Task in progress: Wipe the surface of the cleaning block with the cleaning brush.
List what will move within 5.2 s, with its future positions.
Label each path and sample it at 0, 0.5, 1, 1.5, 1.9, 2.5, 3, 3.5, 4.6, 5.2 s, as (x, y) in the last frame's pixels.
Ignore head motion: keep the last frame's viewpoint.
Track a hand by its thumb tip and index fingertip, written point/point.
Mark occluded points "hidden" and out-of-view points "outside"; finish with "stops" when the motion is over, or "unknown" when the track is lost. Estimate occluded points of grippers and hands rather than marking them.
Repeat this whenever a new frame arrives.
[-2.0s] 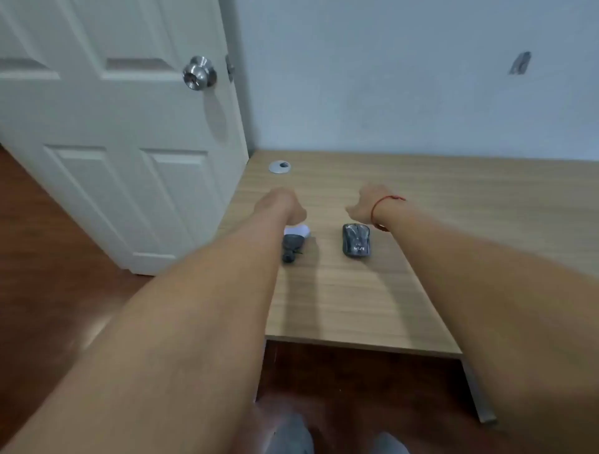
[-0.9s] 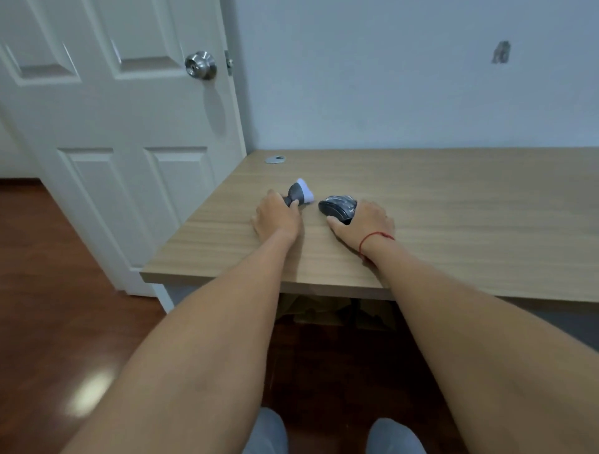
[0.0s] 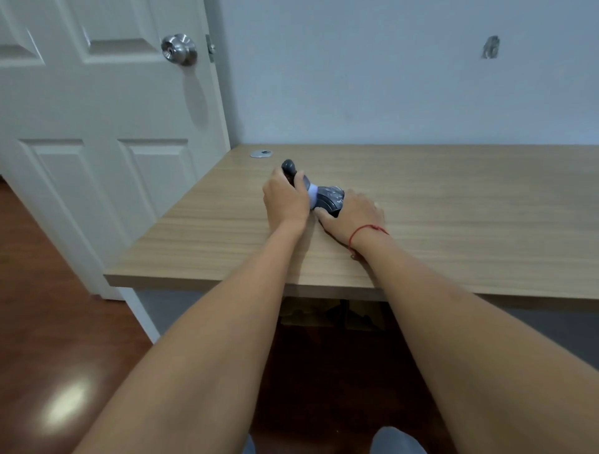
cleaning brush with black handle and white bristles: (300, 183) (301, 180) (307, 176) (310, 182) (308, 187) (303, 178) (308, 180) (297, 183) (303, 181) (314, 169)
left hand: (297, 170)/(291, 178) (299, 171)/(292, 177) (306, 168)/(302, 179) (305, 167)/(299, 181) (311, 173)/(304, 189) (303, 166)/(299, 178) (306, 168)/(301, 179) (296, 170)/(289, 178) (305, 171)/(299, 182) (313, 160)/(307, 171)
right hand: (317, 207)/(342, 204) (318, 206)/(341, 204) (317, 209)/(338, 205) (336, 197)/(335, 206) (336, 196)/(335, 209) (315, 198)/(331, 204) (317, 212)/(336, 195) (316, 214)/(331, 186) (316, 213)/(333, 193) (326, 214)/(337, 181)

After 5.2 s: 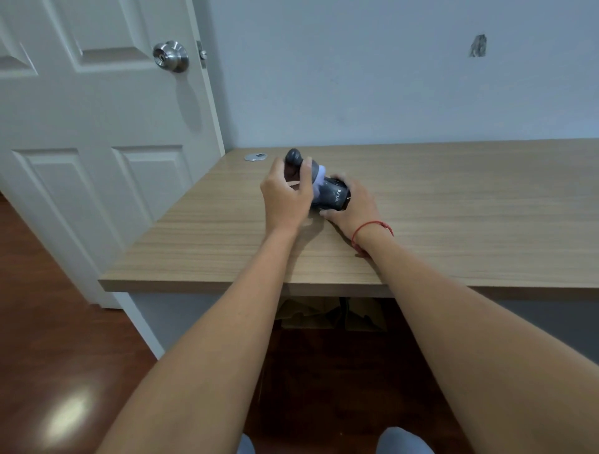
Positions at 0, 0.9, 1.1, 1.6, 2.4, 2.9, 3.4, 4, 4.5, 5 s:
cleaning brush with black handle and white bristles: (307, 168) (294, 180) (294, 169) (290, 184) (308, 175) (329, 179) (322, 177) (312, 175) (306, 189) (312, 196)
dark gray mouse-shaped cleaning block: (330, 194) (327, 194) (324, 195) (326, 194) (334, 192) (342, 195) (338, 196) (329, 200) stops
left hand: (306, 160)/(300, 171) (297, 171)/(292, 182) (292, 160)/(287, 172) (289, 171)/(282, 180) (311, 164)/(303, 179) (330, 170)/(318, 185) (327, 173)/(316, 184) (315, 172)/(309, 181) (307, 173)/(303, 191) (310, 179)/(306, 199)
right hand: (321, 214)/(330, 181) (321, 214)/(327, 180) (319, 216)/(325, 180) (318, 214)/(326, 181) (317, 205)/(334, 188) (319, 209)/(330, 194) (317, 210)/(330, 199) (308, 209)/(333, 216) (332, 192)/(338, 202) (334, 190)/(338, 201)

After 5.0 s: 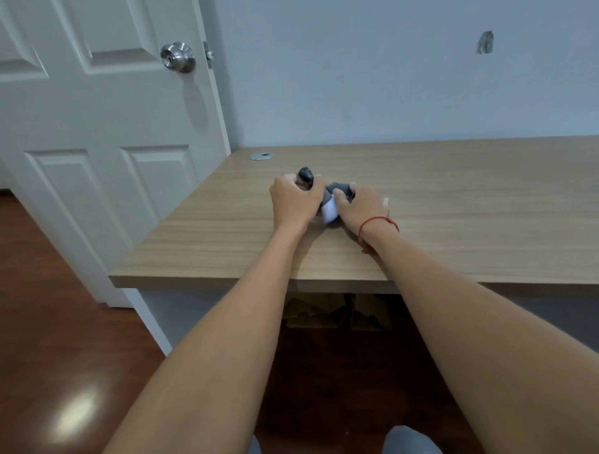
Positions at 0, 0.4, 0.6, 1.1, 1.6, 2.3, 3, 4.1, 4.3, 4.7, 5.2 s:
cleaning brush with black handle and white bristles: (317, 194) (309, 188) (312, 190) (315, 185) (307, 175) (315, 167) (317, 170) (306, 164) (307, 168) (315, 169) (334, 173)
left hand: (316, 176)/(311, 197) (312, 171)/(306, 193) (315, 174)/(308, 196) (317, 169)/(309, 195) (309, 165)/(306, 186) (317, 159)/(313, 174) (316, 155)/(312, 176) (305, 154)/(303, 165) (310, 161)/(308, 173) (319, 158)/(316, 172) (337, 165)/(328, 177)
right hand: (340, 188)/(344, 199) (337, 190)/(339, 201) (338, 191)/(340, 202) (337, 188)/(338, 198) (318, 198)/(332, 211) (315, 212)/(329, 184) (315, 213)/(326, 179) (326, 203)/(338, 182) (325, 205)/(333, 184) (327, 207)/(336, 185) (330, 206)/(336, 189)

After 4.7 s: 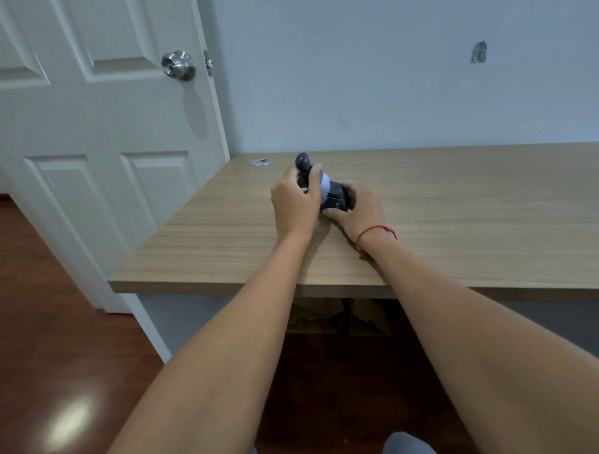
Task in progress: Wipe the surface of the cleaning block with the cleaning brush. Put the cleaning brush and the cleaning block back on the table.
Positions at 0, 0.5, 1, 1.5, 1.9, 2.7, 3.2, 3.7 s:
cleaning brush with black handle and white bristles: (313, 176) (332, 180) (317, 174) (300, 168) (321, 173) (303, 184) (308, 199) (306, 198)
dark gray mouse-shaped cleaning block: (336, 197) (345, 198) (335, 199) (326, 198) (336, 199) (341, 200) (350, 197) (353, 198)
left hand: (317, 165)/(314, 178) (334, 171)/(326, 183) (320, 167)/(319, 180) (301, 161)/(305, 172) (324, 168)/(323, 185) (310, 182)/(308, 194) (321, 208)/(309, 214) (321, 211)/(306, 190)
right hand: (324, 213)/(333, 191) (327, 212)/(334, 195) (324, 216)/(339, 191) (322, 220)/(334, 194) (324, 215)/(337, 194) (336, 193)/(348, 198) (351, 188)/(363, 198) (353, 197)/(365, 211)

